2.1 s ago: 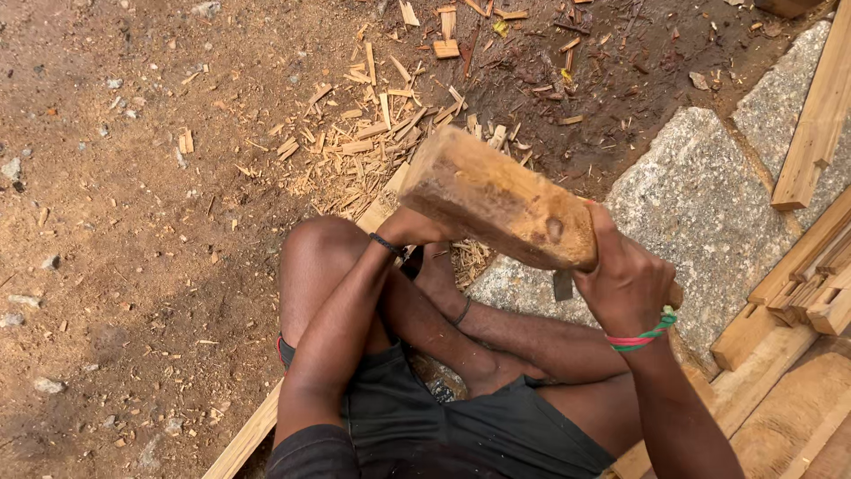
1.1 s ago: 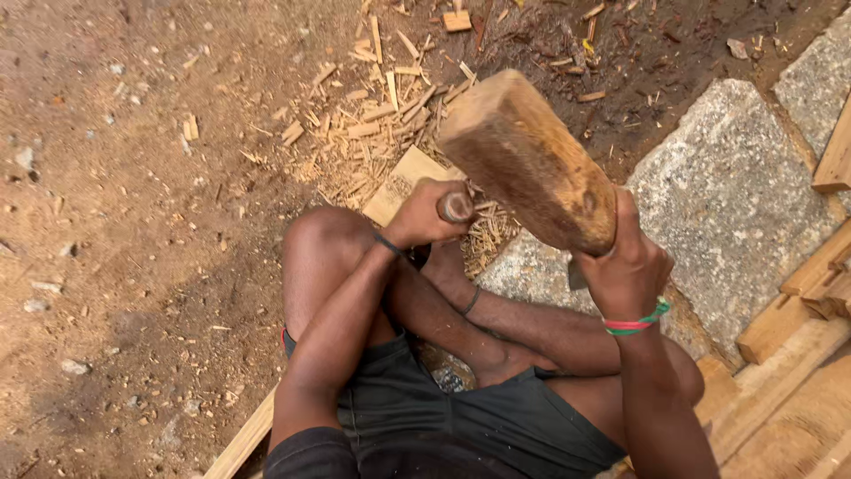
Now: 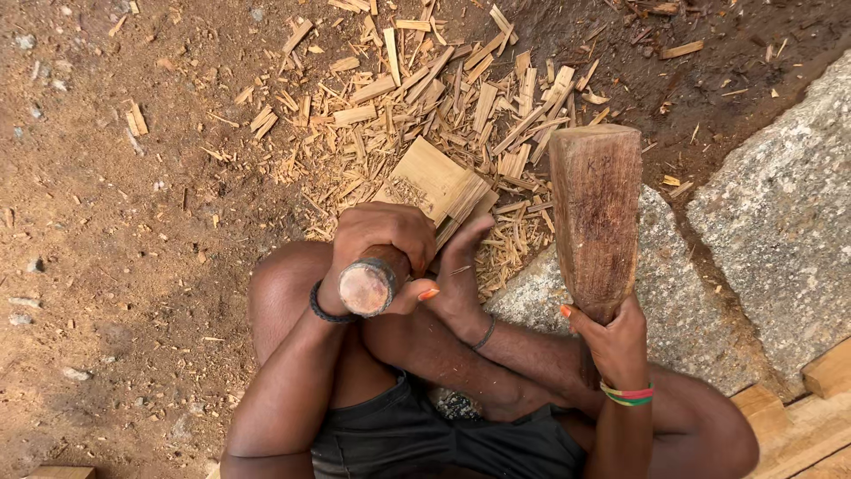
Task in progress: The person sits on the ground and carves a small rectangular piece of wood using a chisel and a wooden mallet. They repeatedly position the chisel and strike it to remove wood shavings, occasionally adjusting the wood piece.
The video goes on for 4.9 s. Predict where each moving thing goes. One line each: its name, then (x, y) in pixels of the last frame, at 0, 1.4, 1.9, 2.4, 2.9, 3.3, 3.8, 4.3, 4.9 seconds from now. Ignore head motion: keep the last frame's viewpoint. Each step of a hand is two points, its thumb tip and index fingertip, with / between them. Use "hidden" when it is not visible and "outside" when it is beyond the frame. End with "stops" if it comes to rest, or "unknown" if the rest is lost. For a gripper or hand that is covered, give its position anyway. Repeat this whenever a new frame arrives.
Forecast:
wooden mallet: (596, 242) (585, 278) (587, 291) (597, 290) (586, 294) (591, 284) (594, 285) stops
narrow chisel with green-banded handle: (382, 273) (480, 278) (457, 261) (517, 280) (479, 233) (524, 292) (477, 235) (508, 269) (530, 263)
left hand: (443, 288)/(416, 265) (503, 309)/(494, 280) (491, 274)/(477, 259) (580, 311)/(549, 280) (537, 253)/(509, 224) (535, 331)/(557, 263) (525, 270)/(511, 223) (547, 305)/(538, 268) (566, 306)/(564, 267)
right hand: (567, 307)/(589, 291) (548, 333)/(557, 328) (550, 338)/(561, 325) (551, 326)/(554, 327) (541, 328)/(551, 324) (549, 322)/(554, 320) stops

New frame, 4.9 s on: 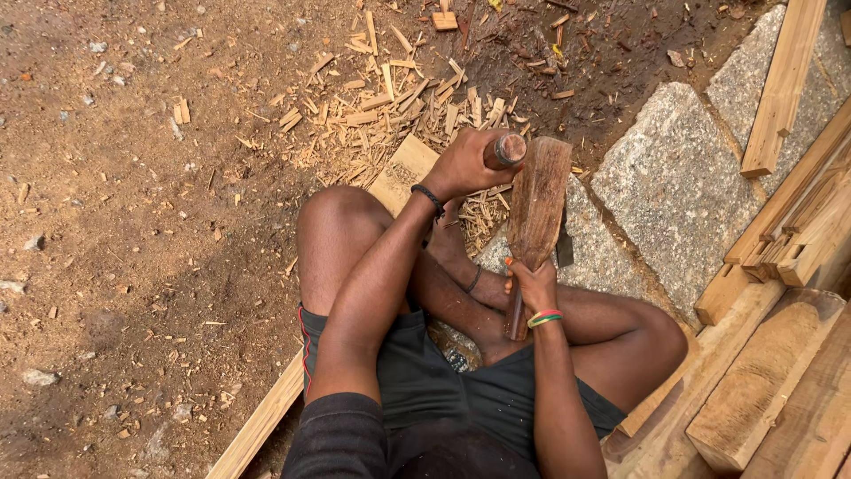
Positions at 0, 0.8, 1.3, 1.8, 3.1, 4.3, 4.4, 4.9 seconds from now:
wooden mallet: (535, 224) (531, 226) (545, 219) (781, 263) (590, 187) (774, 261) (821, 269) (572, 171)
left hand: (521, 175)/(514, 157) (528, 167)/(518, 149) (518, 156)/(513, 137) (519, 174)/(514, 153) (519, 182)/(511, 162) (513, 188)/(507, 170) (511, 189)/(502, 171) (507, 185)/(506, 167)
right hand: (509, 261)/(514, 260) (508, 263)/(517, 257) (517, 262)/(530, 255) (732, 233)/(743, 237) (575, 251)/(634, 211) (662, 256)/(719, 253) (754, 245)/(793, 246) (579, 237)/(634, 191)

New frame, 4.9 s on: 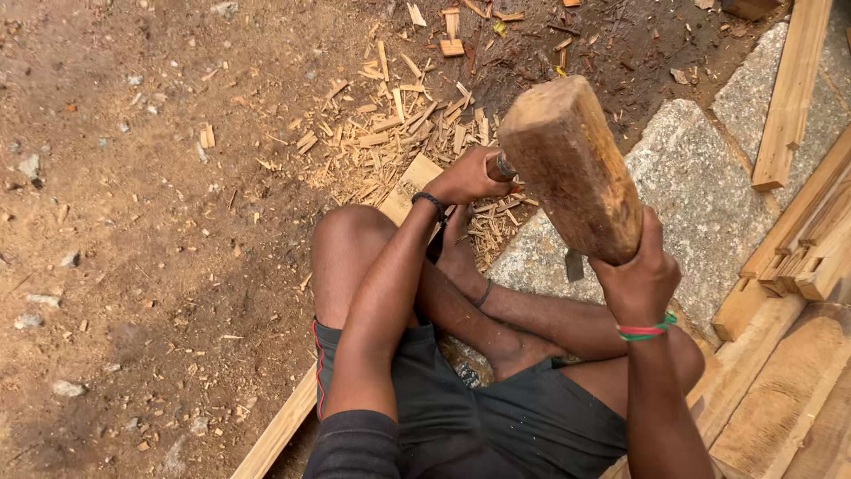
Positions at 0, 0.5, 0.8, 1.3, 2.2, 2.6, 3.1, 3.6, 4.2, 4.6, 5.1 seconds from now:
wooden mallet: (578, 180) (565, 161) (569, 198) (641, 233) (657, 236) (699, 242) (549, 174) (664, 169) (537, 200) (543, 214) (507, 225)
narrow chisel with green-banded handle: (496, 169) (503, 166) (492, 155) (481, 152) (468, 136) (483, 156) (479, 166) (488, 175) (464, 168) (446, 164) (347, 143)
wide flat chisel with light wooden handle: (573, 261) (573, 261) (573, 261) (573, 261) (573, 261) (573, 261) (573, 261) (573, 261) (565, 235) (562, 225) (560, 218)
left hand: (513, 193)/(513, 176) (523, 180)/(513, 158) (515, 174)/(508, 158) (507, 173)/(504, 155) (495, 156)/(488, 139) (504, 175)/(500, 149) (505, 189)/(506, 154) (505, 193)/(507, 166) (495, 200)/(496, 164) (476, 169)/(462, 165) (381, 134)/(363, 117)
right hand: (585, 244)/(640, 200) (591, 235)/(632, 179) (587, 269)/(623, 219) (601, 288)/(637, 266) (604, 297)/(640, 282) (622, 295)/(669, 280) (582, 245)/(619, 201) (609, 238)/(667, 213) (558, 263)/(598, 222) (537, 271)/(551, 250) (538, 240)/(558, 227)

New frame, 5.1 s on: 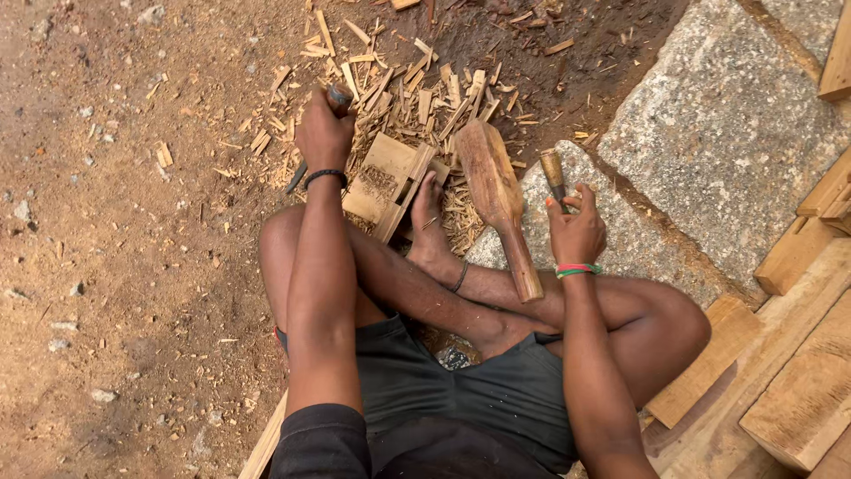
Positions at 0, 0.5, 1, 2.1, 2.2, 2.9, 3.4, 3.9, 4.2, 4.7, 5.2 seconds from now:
narrow chisel with green-banded handle: (322, 130) (321, 105) (316, 116) stops
wide flat chisel with light wooden handle: (557, 189) (562, 186) (570, 171) (412, 147) (428, 161) (447, 170) (438, 171) (419, 174) (425, 182) hidden hidden
left hand: (351, 115)/(328, 101) (354, 107)/(318, 85) (496, 173)/(491, 117) (439, 164)/(423, 157) (452, 186)/(435, 173) (485, 195)/(470, 182) (481, 195)/(473, 175) (471, 202)/(475, 175) (463, 207)/(464, 190) (453, 217)/(458, 184) (448, 217)/(448, 196)
right hand: (547, 208)/(573, 189) (558, 213)/(572, 203) (560, 192)/(566, 202) (513, 239)/(522, 231) (512, 240)/(521, 232) (523, 241)/(527, 238) (522, 234)/(528, 231) (518, 127)/(523, 130) (400, 129)/(417, 137) (366, 135)/(403, 149) (394, 160)/(406, 153)

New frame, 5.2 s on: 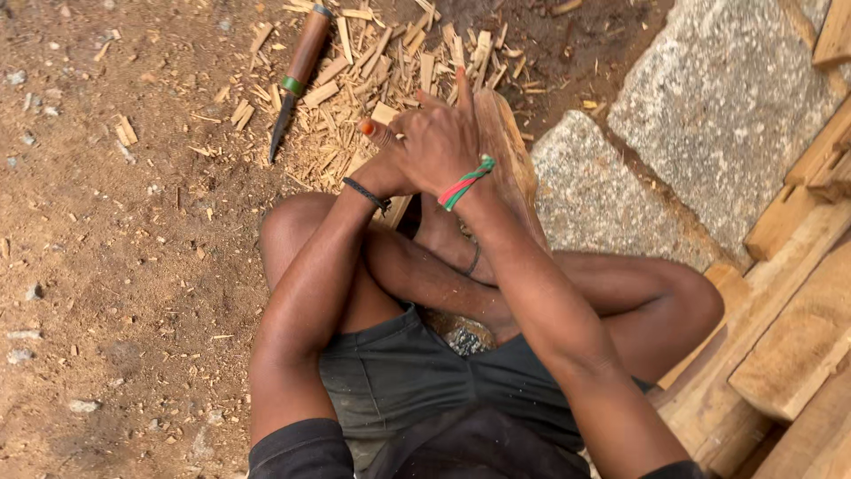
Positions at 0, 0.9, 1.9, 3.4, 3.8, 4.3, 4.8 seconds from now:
wide flat chisel with light wooden handle: hidden (432, 144) (436, 168) (387, 107) (416, 135) (436, 149) (447, 190)
left hand: (448, 183)/(446, 161) (458, 169)/(450, 153) (454, 185)/(454, 170) (423, 122)/(415, 120) (445, 153)/(433, 145) (467, 166)/(448, 153) (473, 216)/(470, 202)
right hand: (390, 128)/(401, 118) (576, 124)/(536, 103) (485, 69)/(454, 72) (494, 134)/(474, 136) (521, 167)/(504, 166) (508, 165)/(509, 152) (492, 205)/(494, 193)

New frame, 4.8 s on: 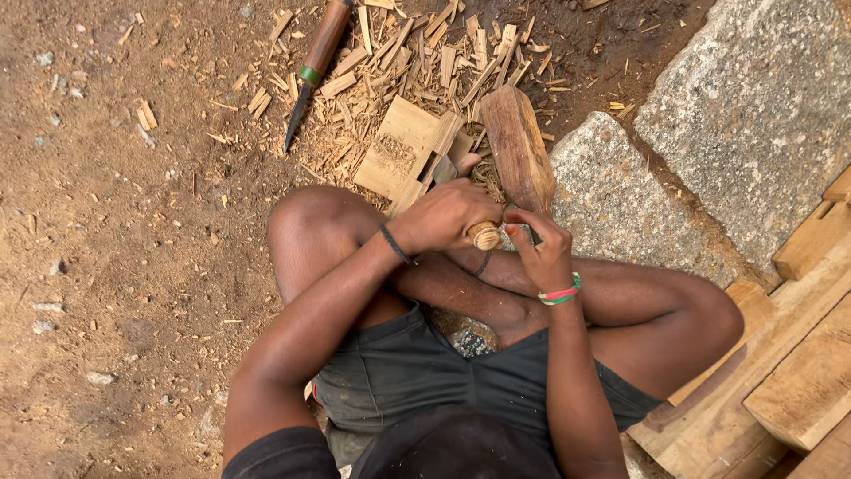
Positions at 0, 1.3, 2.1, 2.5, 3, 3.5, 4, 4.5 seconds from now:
wide flat chisel with light wooden handle: (465, 210) (432, 181) (435, 194) hidden hidden hidden (335, 138) (415, 128)
left hand: (491, 242)/(489, 227) (449, 213)/(439, 196) (441, 234)/(441, 218) (440, 171)/(415, 156) (479, 169)/(441, 122) (435, 186)/(435, 180) (322, 104)/(319, 106) (441, 122)/(405, 79)
right hand: (512, 227)/(515, 214) (501, 223)/(507, 212) (473, 206)/(484, 183) (347, 257)/(372, 211) (354, 195)/(399, 171) (385, 173)/(402, 157) (513, 195)/(498, 187) (525, 231)/(535, 209)

